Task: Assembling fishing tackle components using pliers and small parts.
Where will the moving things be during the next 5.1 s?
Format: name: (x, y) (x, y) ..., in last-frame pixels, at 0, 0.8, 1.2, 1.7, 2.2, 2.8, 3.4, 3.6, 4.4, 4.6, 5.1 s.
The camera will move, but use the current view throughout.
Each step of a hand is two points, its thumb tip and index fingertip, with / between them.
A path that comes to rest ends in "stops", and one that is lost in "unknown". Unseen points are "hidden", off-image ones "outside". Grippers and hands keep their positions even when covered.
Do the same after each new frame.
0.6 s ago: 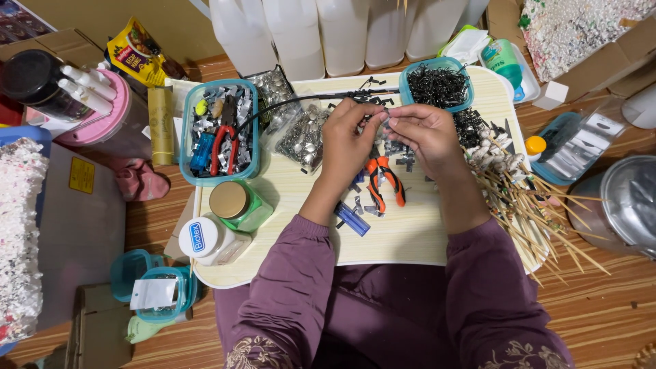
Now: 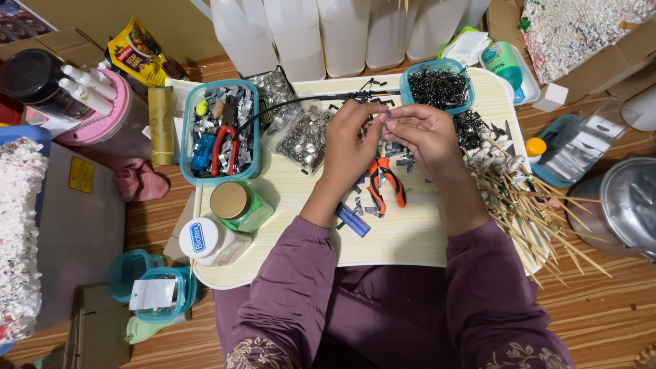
small black clip with silver foil: (387, 117) (385, 116) (387, 119) (388, 119) (372, 122) (374, 127) (374, 127) (373, 129) (373, 134) (376, 133) (379, 139)
left hand: (384, 116)/(387, 105) (373, 115)/(380, 107) (377, 125)/(390, 114) (378, 124)/(391, 111) (367, 118)/(370, 107) (368, 126)/(368, 122) (365, 125)/(367, 120) (365, 124)/(365, 120) (364, 126)/(365, 122) (371, 132)/(371, 130) (375, 132)/(375, 130)
right hand: (390, 125)/(391, 113) (395, 120)/(394, 113) (396, 120)/(396, 113) (396, 117)/(398, 113) (376, 130)/(378, 123) (375, 136)/(377, 126) (375, 135)/(377, 121) (376, 134)/(377, 123) (377, 138)/(378, 129) (391, 130)/(385, 133) (384, 141)/(377, 138)

